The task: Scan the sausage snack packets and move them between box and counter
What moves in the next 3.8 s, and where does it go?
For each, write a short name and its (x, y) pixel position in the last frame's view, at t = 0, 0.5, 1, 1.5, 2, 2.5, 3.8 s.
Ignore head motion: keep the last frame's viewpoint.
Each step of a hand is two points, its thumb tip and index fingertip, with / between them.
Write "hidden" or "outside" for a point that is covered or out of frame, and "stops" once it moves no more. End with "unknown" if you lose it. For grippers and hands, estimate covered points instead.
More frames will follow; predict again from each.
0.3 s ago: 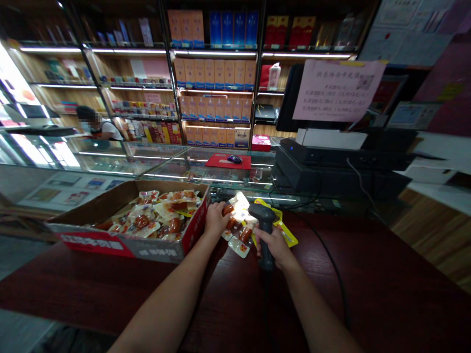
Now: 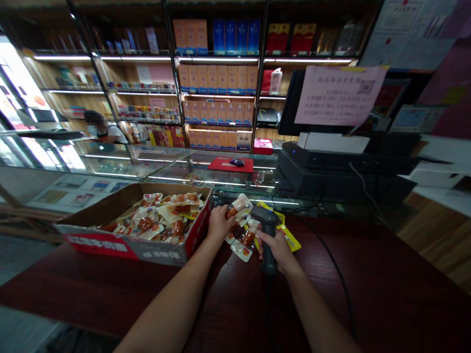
black handheld barcode scanner: (267, 235) (246, 229) (219, 236) (263, 234) (269, 238) (269, 238) (255, 237)
clear and white sausage packet: (235, 210) (202, 187) (178, 198) (152, 211) stops
clear and white sausage packet: (235, 228) (235, 228) (236, 227) (236, 225) (235, 219) (235, 215) (225, 199)
left hand: (233, 216)/(230, 207) (202, 194)/(195, 193) (171, 196)/(157, 186) (235, 218)/(231, 208) (235, 228)/(229, 223) (236, 223)/(231, 218) (227, 208)/(221, 204)
right hand: (256, 230)/(259, 228) (233, 223)/(235, 220) (205, 233)/(208, 226) (251, 228)/(253, 227) (258, 233)/(262, 231) (257, 234)/(260, 232) (243, 232)/(245, 229)

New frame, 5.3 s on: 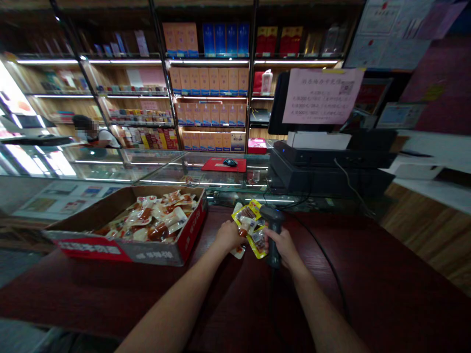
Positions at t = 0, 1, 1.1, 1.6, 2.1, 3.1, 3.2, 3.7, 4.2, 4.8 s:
black handheld barcode scanner: (274, 233) (266, 236) (266, 236) (261, 236) (222, 231) (266, 229) (266, 230) (263, 231) (256, 239) (254, 241)
clear and white sausage packet: (240, 238) (233, 217) (233, 217) (231, 213) (174, 197) (161, 221) stops
yellow snack packet: (248, 215) (248, 215) (248, 215) (248, 215) (248, 215) (246, 215) (246, 216) (246, 216) (232, 204) (234, 205)
left hand: (246, 241)/(238, 231) (235, 225)/(231, 218) (235, 224)/(231, 218) (233, 222)/(229, 213) (179, 203)/(171, 196) (240, 217)/(234, 207) (243, 219)/(235, 205) (242, 221)/(237, 223) (228, 209)/(226, 214) (228, 210)/(227, 214)
right hand: (262, 227)/(266, 226) (254, 232)/(258, 231) (254, 232)/(257, 230) (250, 231)/(253, 228) (209, 227)/(212, 222) (256, 223)/(260, 222) (257, 223)/(260, 223) (253, 227)/(256, 225) (245, 234)/(248, 231) (242, 237)/(246, 234)

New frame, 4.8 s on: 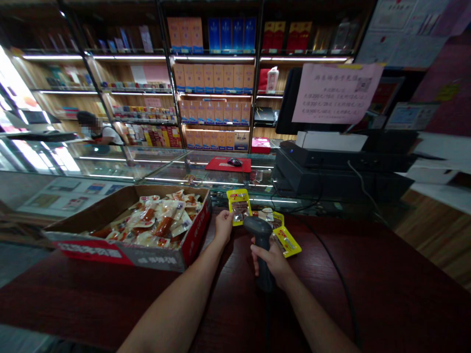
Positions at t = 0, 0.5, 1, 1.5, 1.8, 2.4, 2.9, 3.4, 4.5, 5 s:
black handheld barcode scanner: (263, 248) (255, 242) (222, 234) (227, 236) (265, 235) (280, 235) (271, 242) (270, 243) (233, 233) (207, 235)
yellow snack packet: (239, 207) (229, 195) (182, 188) (171, 195) stops
long clear sausage packet: (265, 214) (265, 214) (265, 214) (265, 214) (265, 214) (259, 215) (239, 212) (237, 212) (186, 188) (165, 202)
left hand: (234, 212)/(233, 217) (222, 200)/(222, 206) (174, 190)/(175, 194) (193, 191)/(189, 184) (239, 215)/(238, 211) (250, 213)/(243, 214) (225, 212)/(223, 217) (223, 212)/(222, 216) (179, 190)/(179, 196) (158, 197)/(141, 194)
right hand: (250, 244)/(253, 240) (244, 236)/(244, 230) (209, 230)/(211, 225) (214, 232)/(216, 227) (253, 228)/(256, 224) (271, 228)/(273, 226) (260, 237)/(262, 232) (258, 238)/(262, 236) (219, 227)/(222, 221) (191, 231)/(197, 225)

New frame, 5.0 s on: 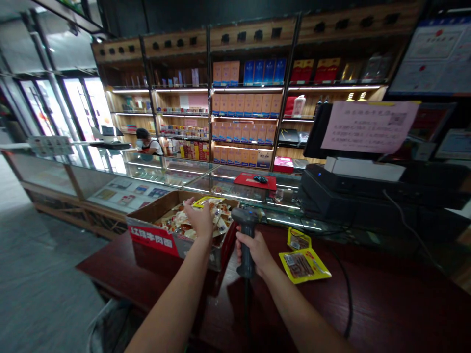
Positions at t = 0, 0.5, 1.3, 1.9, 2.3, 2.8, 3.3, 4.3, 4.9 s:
black handheld barcode scanner: (247, 238) (291, 247) (313, 255) (293, 265) (293, 267) (293, 265) (279, 248) (278, 245) (311, 254)
long clear sausage packet: (210, 206) (193, 215) (193, 215) (193, 215) (193, 215) (193, 215) (193, 215) hidden hidden
yellow snack packet: (303, 265) (303, 265) (293, 271) (271, 225) (268, 227) (268, 224) (251, 202) (220, 213) (220, 213)
left hand: (206, 202)/(195, 198) (266, 225)/(265, 219) (295, 265)/(293, 260) (266, 227)/(262, 228) (264, 226)/(260, 226) (264, 225)/(261, 226) (244, 202)/(242, 201) unknown
right hand: (236, 232)/(237, 229) (281, 238)/(282, 235) (303, 245)/(303, 248) (282, 258)/(282, 255) (281, 259)/(282, 259) (282, 257)/(281, 254) (268, 240)/(267, 237) (268, 237)/(270, 234) (303, 245)/(304, 245)

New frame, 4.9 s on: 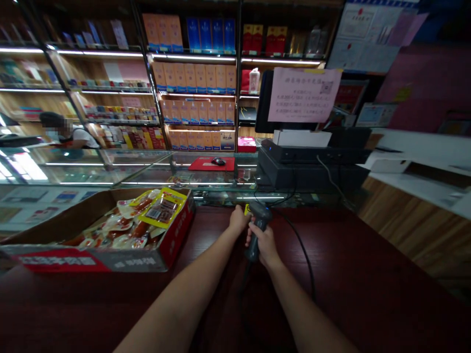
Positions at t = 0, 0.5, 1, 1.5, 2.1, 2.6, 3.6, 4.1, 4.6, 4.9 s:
black handheld barcode scanner: (257, 228) (254, 229) (243, 241) (239, 245) (241, 243) (222, 239) (182, 245) (227, 249) (300, 241) (294, 238)
yellow snack packet: (248, 212) (241, 228) (220, 208) (219, 208) (217, 209) (192, 212) (107, 222) stops
black scanner cable: (307, 258) (307, 258) (307, 258) (307, 258) (307, 258) (307, 258) (307, 258) (307, 258) (255, 238) (228, 246)
left hand: (251, 217)/(244, 211) (240, 222)/(235, 223) (215, 211)/(214, 215) unknown
right hand: (249, 222)/(252, 221) (245, 224)/(248, 223) (232, 238)/(234, 232) (228, 242)/(231, 239) (229, 239)/(232, 235) (208, 235)/(212, 228) (164, 242)/(172, 234) (220, 239)/(216, 228) (302, 222)/(285, 216) (292, 225)/(285, 220)

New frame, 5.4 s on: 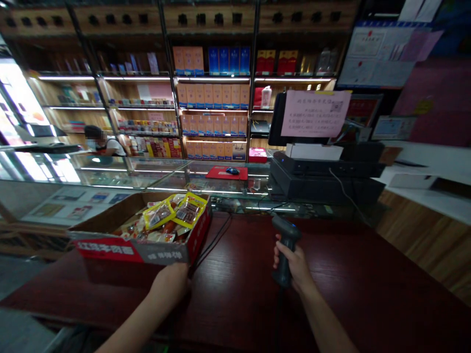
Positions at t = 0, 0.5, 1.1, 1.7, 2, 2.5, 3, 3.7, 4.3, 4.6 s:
black handheld barcode scanner: (286, 248) (286, 263) (257, 243) (257, 249) (251, 254) (250, 256) (257, 252) (330, 259) (284, 251) (257, 244)
yellow snack packet: (190, 210) (190, 210) (191, 209) (217, 206) (222, 214) (222, 215) (228, 218) (298, 232) (297, 237) (297, 237)
black scanner cable: (206, 255) (212, 262) (219, 250) stops
left hand: (182, 277)/(184, 275) (202, 275)/(197, 271) (188, 212)/(180, 204) (213, 207)/(212, 205) (219, 218)/(218, 216) (217, 217)/(218, 213) (223, 220)/(225, 218) (293, 235)/(295, 230) (225, 206)/(224, 202) (180, 218)/(173, 216)
right hand: (276, 241)/(278, 235) (273, 258)/(274, 247) (249, 242)/(248, 233) (250, 250)/(247, 240) (243, 255)/(240, 248) (240, 255)/(242, 252) (247, 249)/(247, 242) (316, 249)/(316, 249) (274, 245)/(276, 239) (246, 239)/(249, 233)

